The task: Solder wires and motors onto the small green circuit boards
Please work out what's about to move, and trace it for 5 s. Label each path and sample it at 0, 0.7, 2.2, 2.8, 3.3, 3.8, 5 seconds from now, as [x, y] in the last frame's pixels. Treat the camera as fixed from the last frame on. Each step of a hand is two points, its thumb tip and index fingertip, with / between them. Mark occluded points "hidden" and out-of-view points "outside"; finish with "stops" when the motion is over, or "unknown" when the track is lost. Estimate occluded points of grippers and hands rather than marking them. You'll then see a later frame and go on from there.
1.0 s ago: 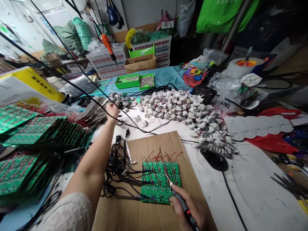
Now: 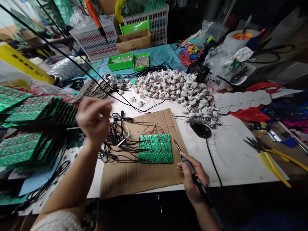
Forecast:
grey soldering iron: [194, 174] [191, 188] [171, 171] [172, 171] [191, 195] [189, 197] [186, 197]
black power cord with plug: [87, 133] [93, 144] [105, 146] stops
left hand: [116, 109]/[117, 107] [130, 137]/[133, 134] [156, 158]/[154, 163] [157, 160]/[155, 165] [154, 160]/[154, 164] stops
right hand: [184, 162]/[182, 155] [180, 175]/[178, 167] [161, 159]/[160, 151] [162, 158]/[161, 151] [179, 181]/[174, 174] [177, 185]/[172, 179] [174, 182]/[168, 178]

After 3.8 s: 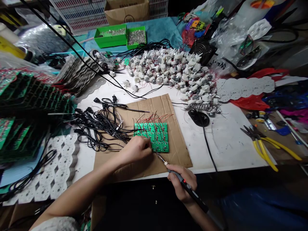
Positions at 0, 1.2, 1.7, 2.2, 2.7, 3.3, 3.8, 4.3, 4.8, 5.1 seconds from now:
grey soldering iron: [184, 184] [181, 184] [186, 181] [187, 181] [188, 181] [187, 179] [188, 177] [183, 172] [180, 172] [180, 172]
black power cord with plug: [113, 105] [113, 105] [113, 105] [113, 105] [113, 105] [113, 105] [108, 118] stops
left hand: [148, 148]/[148, 152] [148, 148]/[148, 152] [148, 148]/[148, 152] [148, 148]/[148, 152] [149, 147]/[149, 150] [143, 109]/[140, 109] [145, 133]/[144, 135] [149, 138]/[148, 141] stops
right hand: [173, 172]/[167, 167] [169, 170]/[163, 166] [174, 169]/[169, 161] [174, 169]/[169, 161] [175, 168]/[169, 162] [176, 168]/[170, 162] [176, 166]/[171, 160] [170, 160]/[166, 153] [168, 159]/[164, 152] [167, 159]/[163, 153]

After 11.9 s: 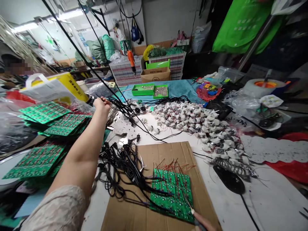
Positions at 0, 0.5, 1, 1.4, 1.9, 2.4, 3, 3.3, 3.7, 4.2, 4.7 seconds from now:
bunch of black power cords: [123, 109] [125, 119] [128, 133] [130, 146] [134, 141] [134, 140] [139, 143] stops
black power cord with plug: hidden hidden hidden hidden hidden hidden [123, 133] [104, 153] [117, 162] [124, 161] [125, 161]

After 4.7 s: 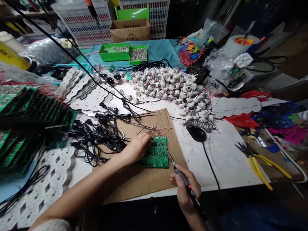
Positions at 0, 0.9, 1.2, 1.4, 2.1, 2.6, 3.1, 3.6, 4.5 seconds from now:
grey soldering iron: [188, 186] [180, 178] [179, 178] [178, 175] [167, 165] [175, 180] [177, 180] [175, 178] [167, 178]
left hand: [150, 141]/[153, 142] [150, 142]/[151, 143] [150, 142]/[151, 144] [150, 145]/[149, 147] [149, 148]/[146, 150] [150, 142]/[150, 144] stops
right hand: [178, 174]/[175, 166] [170, 166]/[167, 159] [170, 166]/[167, 159] [167, 162]/[167, 154] [158, 150]/[160, 143] [166, 165]/[167, 157] [166, 168]/[166, 160] [164, 167]/[164, 159] [160, 166]/[157, 158]

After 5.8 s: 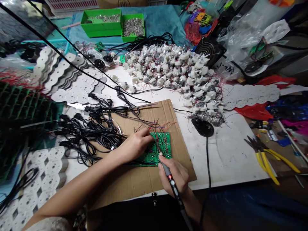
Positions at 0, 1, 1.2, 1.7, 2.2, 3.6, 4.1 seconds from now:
grey soldering iron: [171, 180] [188, 192] [190, 193] [190, 193] [193, 194] [209, 209] [208, 216]
black power cord with plug: hidden hidden hidden hidden [102, 120] [55, 157] [87, 159]
left hand: [149, 139]/[153, 143] [150, 138]/[152, 141] [149, 139]/[152, 141] [149, 138]/[151, 141] [145, 128]/[146, 131] [112, 147]/[118, 139] [166, 168]/[167, 166]
right hand: [162, 163]/[159, 157] [175, 173]/[175, 167] [177, 174]/[177, 168] [178, 174]/[177, 168] [180, 175]/[180, 169] [193, 186]/[194, 180] [192, 192]/[191, 186]

